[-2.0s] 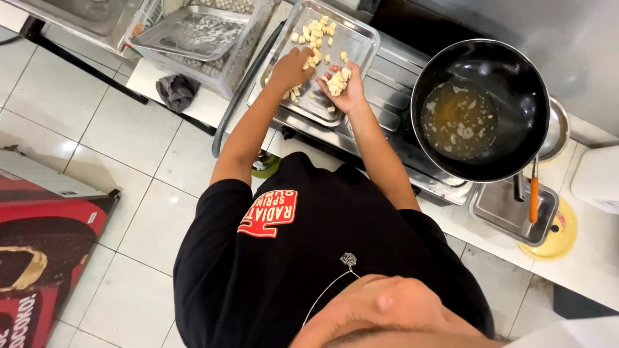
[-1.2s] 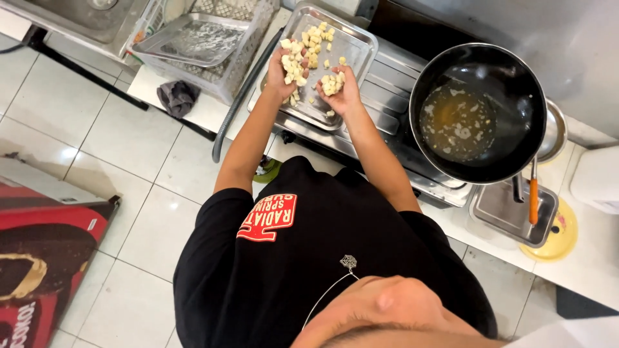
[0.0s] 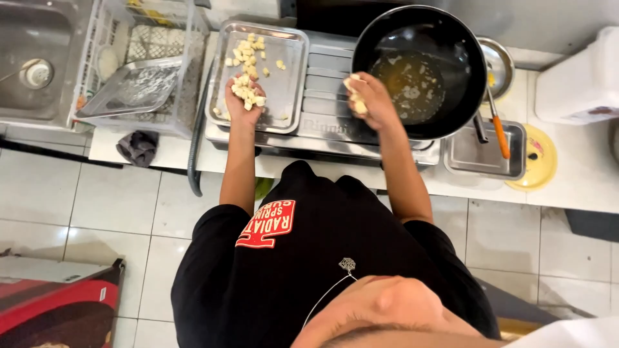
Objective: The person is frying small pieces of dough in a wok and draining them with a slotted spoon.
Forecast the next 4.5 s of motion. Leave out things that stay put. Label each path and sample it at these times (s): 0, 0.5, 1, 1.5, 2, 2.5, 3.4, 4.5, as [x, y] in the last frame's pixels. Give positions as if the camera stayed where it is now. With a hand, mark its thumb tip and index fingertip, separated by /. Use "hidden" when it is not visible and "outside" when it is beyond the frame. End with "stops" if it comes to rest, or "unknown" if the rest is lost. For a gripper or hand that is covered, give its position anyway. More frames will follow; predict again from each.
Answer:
handful of pale dough pieces: [356, 95] [420, 105] [414, 101] [421, 96] [431, 101] [443, 105] [442, 81] [442, 81]
handful of pale dough pieces: [247, 91] [339, 88] [364, 86] [367, 85] [370, 85] [372, 86] [426, 53] [405, 103]
left hand: [233, 78]/[238, 75] [332, 68]/[338, 68] [360, 65]/[366, 65] [362, 61]/[369, 62] [364, 61]/[372, 62] [369, 62]/[375, 63] [435, 61]/[431, 55] [408, 101]/[413, 101]
right hand: [358, 77]/[353, 79] [421, 111]/[425, 104] [406, 105]/[411, 101] [422, 110]/[414, 88] [425, 114]/[424, 103] [450, 102]/[444, 99] [458, 96]/[465, 82] [464, 91]/[468, 81]

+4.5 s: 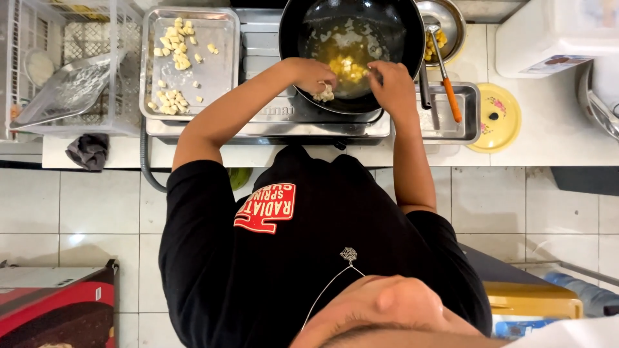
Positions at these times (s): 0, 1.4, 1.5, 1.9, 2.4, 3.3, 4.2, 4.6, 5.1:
handful of pale dough pieces: [324, 92] [323, 68] stops
few loose dough pieces: [222, 101] [222, 101] [222, 101] [220, 100] [201, 84] [224, 97] [350, 90] hidden hidden
left hand: [325, 90]/[333, 88] [145, 118]/[131, 107] [146, 113]/[130, 100] [149, 117]/[137, 104] [144, 130]/[130, 116] [175, 111]/[166, 98] [324, 131]/[324, 121] [351, 148]/[351, 142] [385, 160]/[385, 153]
right hand: [367, 77]/[371, 65] [216, 100]/[213, 90] [208, 104]/[203, 98] [202, 105]/[200, 105] [180, 93]/[180, 92] [196, 107]/[195, 102] [347, 100]/[345, 95] [359, 100]/[367, 101] [441, 88]/[450, 76]

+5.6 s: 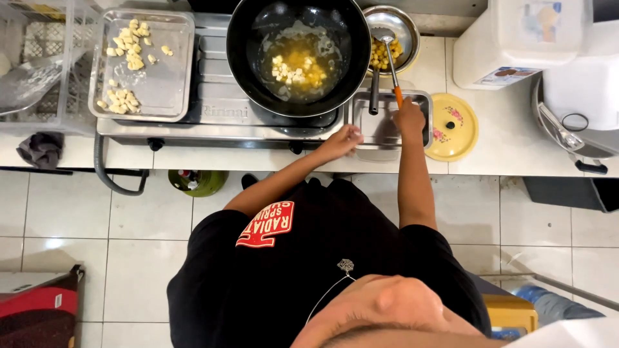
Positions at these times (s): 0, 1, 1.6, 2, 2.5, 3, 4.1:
large metal slotted spoon: [387, 40] [385, 46] [412, 35] [381, 23] [287, 24] [244, 20] [241, 7]
orange-handled metal spatula: [396, 81] [411, 77] [446, 71] [443, 56] [378, 52] [334, 78] [306, 93]
left hand: [362, 138]/[359, 133] [377, 90]/[378, 100] [395, 94]/[388, 100] [339, 102]/[334, 113] [267, 101]/[266, 110] [231, 114]/[224, 123] [223, 107]/[217, 113]
right hand: [396, 112]/[406, 105] [408, 107]/[408, 116] [436, 108]/[429, 115] [435, 102]/[438, 97] [382, 95]/[384, 89] [350, 105]/[352, 107] [325, 129]/[326, 115]

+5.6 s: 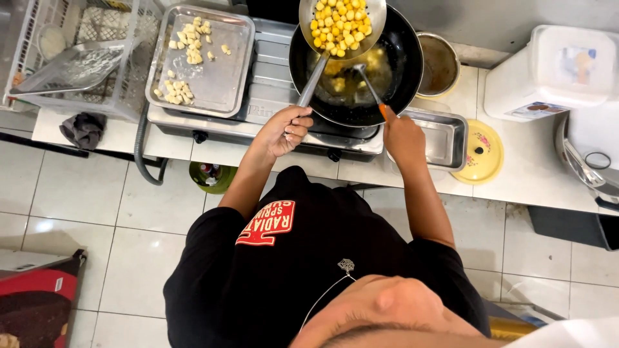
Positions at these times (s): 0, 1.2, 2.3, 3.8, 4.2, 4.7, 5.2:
orange-handled metal spatula: [373, 94] [382, 124] [361, 94] [384, 123] [371, 86] [371, 82] [381, 107]
right hand: [387, 123]/[384, 106] [407, 153]/[402, 138] [374, 124]/[376, 106] [407, 154]/[399, 138] [385, 116]/[381, 96] [383, 114]/[383, 96] [401, 141]/[398, 127]

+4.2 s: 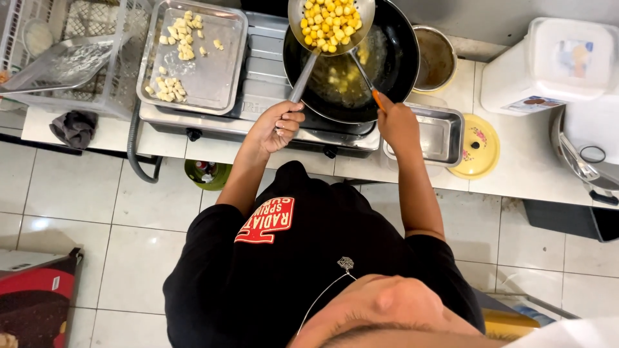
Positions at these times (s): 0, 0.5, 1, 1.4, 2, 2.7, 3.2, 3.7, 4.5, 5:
orange-handled metal spatula: [367, 80] [367, 77] [377, 102] [379, 95] [374, 89] [382, 126] [362, 77] [362, 87] [366, 91] [371, 96]
right hand: [381, 111]/[377, 91] [379, 109]/[379, 91] [397, 136]/[394, 122] [392, 121]/[390, 105] [388, 118]/[384, 100] [407, 156]/[402, 143] [376, 107]/[373, 86] [381, 113]/[376, 94] [384, 115]/[377, 97] [387, 121]/[379, 105]

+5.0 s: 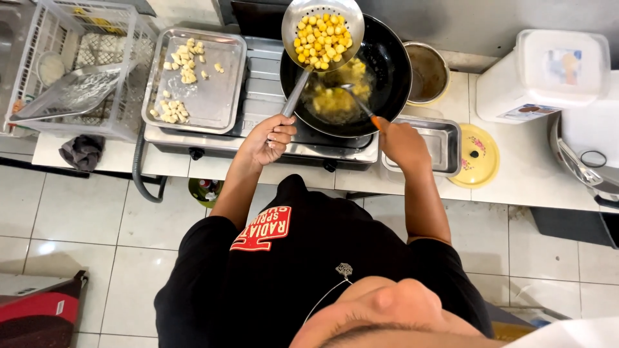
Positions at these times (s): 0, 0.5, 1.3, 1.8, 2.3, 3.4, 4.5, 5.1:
orange-handled metal spatula: [365, 108] [366, 105] [367, 109] [366, 102] [363, 99] [368, 106] [370, 122] [375, 120]
right hand: [382, 131]/[373, 116] [382, 132]/[375, 117] [379, 129]/[375, 121] [380, 130]/[375, 114] [381, 124]/[375, 108] [381, 127]/[377, 118] [392, 149]/[387, 134] [396, 148]/[391, 133]

